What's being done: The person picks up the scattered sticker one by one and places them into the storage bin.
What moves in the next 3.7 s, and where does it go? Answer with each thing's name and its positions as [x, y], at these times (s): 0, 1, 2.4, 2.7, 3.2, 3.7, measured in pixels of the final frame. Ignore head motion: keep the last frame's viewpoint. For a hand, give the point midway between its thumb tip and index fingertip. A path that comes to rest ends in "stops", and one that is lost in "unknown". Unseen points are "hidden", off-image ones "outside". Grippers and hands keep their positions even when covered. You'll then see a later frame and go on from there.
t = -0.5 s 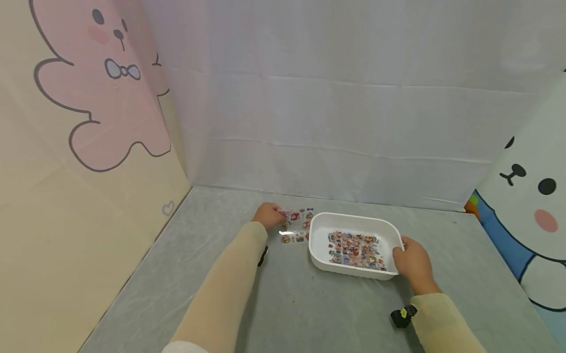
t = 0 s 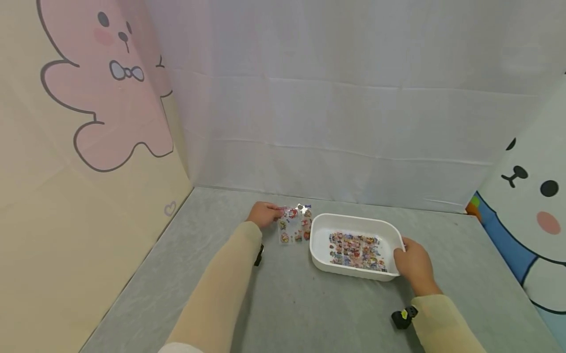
clear cartoon sticker sheet: [295, 224] [298, 203] [359, 223] [358, 234] [355, 248] [356, 251]
left hand: [282, 213] [281, 195] [343, 214] [344, 221] [344, 232] [337, 228]

